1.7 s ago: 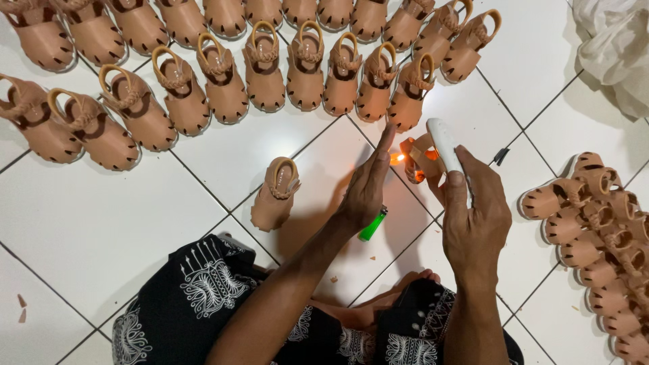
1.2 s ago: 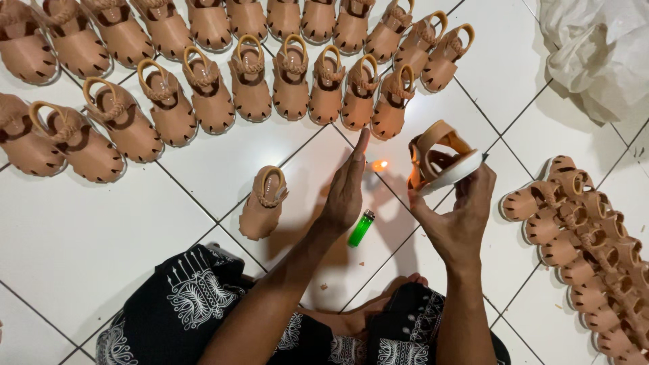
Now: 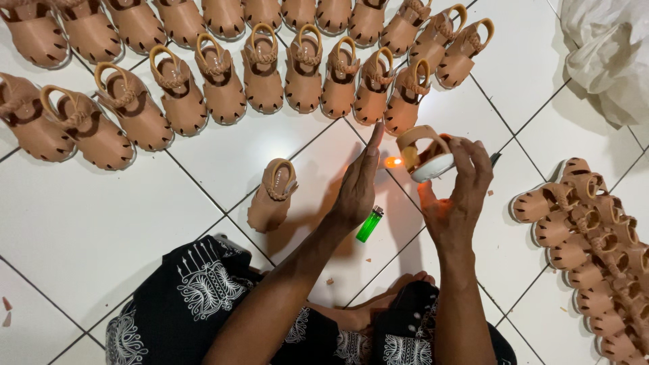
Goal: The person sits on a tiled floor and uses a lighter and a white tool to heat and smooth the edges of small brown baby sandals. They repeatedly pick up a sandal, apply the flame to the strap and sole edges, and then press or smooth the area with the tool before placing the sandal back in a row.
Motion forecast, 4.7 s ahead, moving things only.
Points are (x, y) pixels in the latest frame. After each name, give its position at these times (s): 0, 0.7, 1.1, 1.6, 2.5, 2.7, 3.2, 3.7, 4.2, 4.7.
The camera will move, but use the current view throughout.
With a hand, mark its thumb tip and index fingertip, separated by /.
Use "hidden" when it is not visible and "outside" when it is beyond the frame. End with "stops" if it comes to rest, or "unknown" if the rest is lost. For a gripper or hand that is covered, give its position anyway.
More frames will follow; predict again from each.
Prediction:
small brown baby sandal: (427, 154) (458, 165) (441, 171) (431, 167) (433, 157) (435, 191) (384, 271) (373, 205) (357, 213) (364, 215)
left hand: (370, 156)/(379, 124) (374, 159)/(376, 126) (369, 156)/(376, 126) (369, 156)/(377, 128) (368, 151)/(377, 121) (383, 156)/(388, 125) (376, 234)/(373, 247) (341, 211)/(361, 183) (370, 229)/(369, 209) (343, 200)/(351, 183)
right hand: (425, 181)/(451, 141) (461, 192)/(489, 152) (467, 182)/(468, 155) (445, 176)/(459, 150) (437, 187)/(463, 151) (440, 217)/(459, 181) (411, 246)/(422, 207) (377, 264)/(389, 243) (387, 265)/(380, 254) (431, 248)/(427, 237)

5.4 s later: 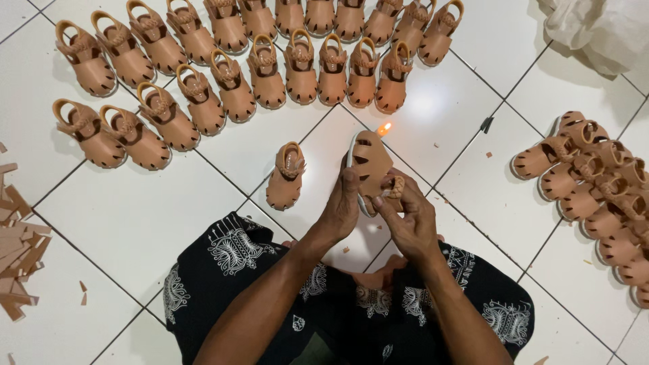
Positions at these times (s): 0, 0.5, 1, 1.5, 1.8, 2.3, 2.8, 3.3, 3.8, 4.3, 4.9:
small brown baby sandal: (372, 172) (368, 188) (411, 266) (374, 339) (332, 305) (375, 270) (407, 354) outside (343, 264) (395, 269) (388, 261)
left hand: (344, 174)/(366, 158) (321, 149)/(368, 154) (386, 204)/(389, 164) (357, 265)/(360, 213) (327, 243)/(340, 199) (359, 213)/(376, 201) (364, 243)/(382, 242) (350, 248)/(379, 239) (339, 193)/(358, 179) (358, 191)/(376, 191) (357, 211)/(373, 211)
right hand: (374, 200)/(372, 189) (391, 216)/(399, 213) (427, 216)/(412, 218) (378, 258)/(377, 253) (354, 232)/(359, 237) (386, 232)/(388, 228) (402, 263)/(402, 255) (391, 267)/(394, 258) (376, 205)/(376, 211) (398, 199)/(391, 202) (359, 259)/(386, 226)

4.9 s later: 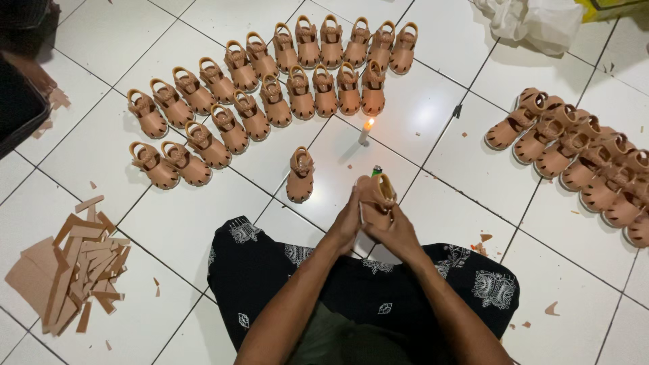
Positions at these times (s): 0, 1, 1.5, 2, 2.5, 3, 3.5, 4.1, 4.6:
small brown baby sandal: (375, 203) (423, 184) stops
small brown baby sandal: (299, 174) (334, 187) (367, 207) (404, 191) (396, 111) (393, 110) (394, 117) (391, 114) (387, 114)
left hand: (356, 186)/(372, 190) (340, 204)/(334, 193) (364, 217)/(366, 215) (371, 211)/(371, 196) (319, 162)/(323, 151) (325, 153)/(329, 144) (323, 158)/(327, 151) stops
right hand: (365, 226)/(384, 201) (368, 218)/(367, 214) (377, 216)/(374, 200) (425, 189)/(413, 178) (407, 109)/(412, 100) (405, 108)/(410, 100) (404, 113)/(410, 105) (400, 112)/(406, 103) (396, 112)/(403, 103)

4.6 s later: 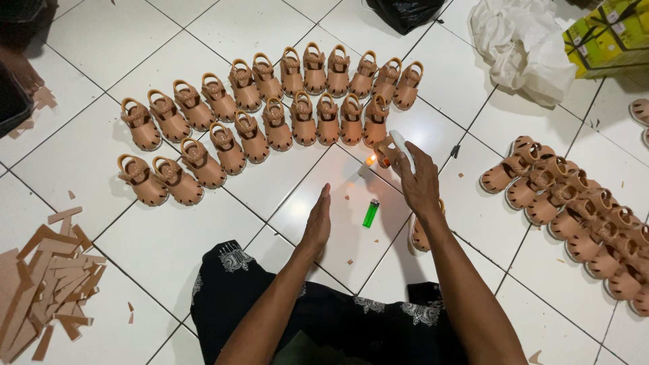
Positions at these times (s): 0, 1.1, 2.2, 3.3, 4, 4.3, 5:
small brown baby sandal: (391, 153) (393, 144) (386, 148) (364, 263) (373, 245) stops
left hand: (326, 195)/(327, 186) (318, 199)/(319, 191) (318, 197)/(317, 189) (341, 233)/(380, 246) (370, 257)/(367, 225) (374, 259)/(370, 224) (373, 261)/(367, 229)
right hand: (402, 154)/(409, 144) (395, 165)/(409, 132) (397, 166)/(402, 136) (388, 237)/(375, 240) (375, 258)/(379, 235) (376, 243)/(374, 238) (379, 247)/(375, 245)

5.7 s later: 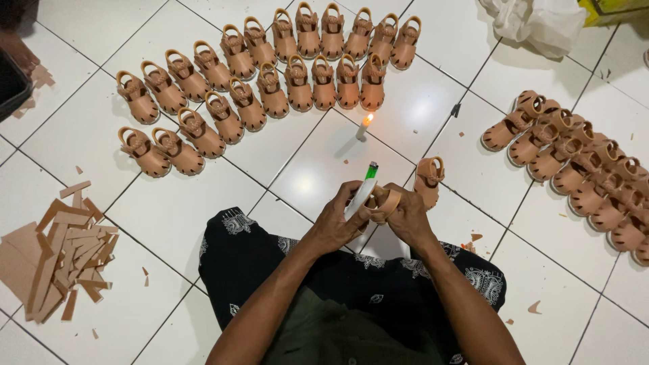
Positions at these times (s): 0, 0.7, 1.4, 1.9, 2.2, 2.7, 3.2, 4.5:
small brown baby sandal: (428, 181) (428, 181) (420, 178) (379, 194) (368, 208) (343, 222) (340, 234) (478, 122)
small brown baby sandal: (373, 203) (338, 214) (331, 188) (334, 197) (339, 208) (315, 179) (327, 179) (498, 93)
left hand: (366, 209)/(367, 188) (320, 187)/(354, 194) (336, 212)/(320, 184) (319, 220)/(323, 183) (317, 227)/(332, 190) (300, 189)/(332, 178) (316, 182)/(341, 189) (336, 219)/(315, 168)
right hand: (375, 194)/(377, 207) (381, 200)/(373, 176) (404, 195)/(417, 188) (394, 213)/(383, 179) (391, 224)/(374, 191) (333, 250)/(350, 216) (336, 236)/(353, 202) (483, 109)/(502, 89)

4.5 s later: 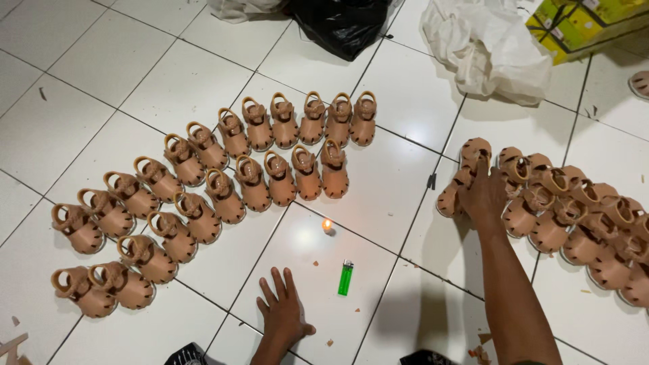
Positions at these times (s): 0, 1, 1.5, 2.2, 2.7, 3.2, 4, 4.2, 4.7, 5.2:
small brown baby sandal: (363, 119) (417, 169) (324, 300) (324, 362) (359, 342) (384, 311) (385, 309) (407, 319) (379, 238) (339, 197)
small brown baby sandal: (339, 120) (385, 179) (291, 324) outside outside outside (283, 341) (289, 329) (282, 286) (275, 288)
left hand: (313, 334)/(283, 272) (314, 332)/(287, 270) (271, 297)/(267, 275) (288, 355)/(313, 328) outside/(328, 354) outside/(352, 340) (305, 360)/(270, 329) (312, 349)/(275, 319) (291, 307)/(260, 279) (257, 308)/(265, 287)
right hand: (460, 182)/(477, 159) (399, 180)/(399, 168) (322, 309)/(317, 289) outside/(350, 357) outside/(377, 348) (403, 340)/(384, 322) (408, 357)/(384, 327) outside/(425, 328) (392, 267)/(402, 244) (333, 212)/(351, 190)

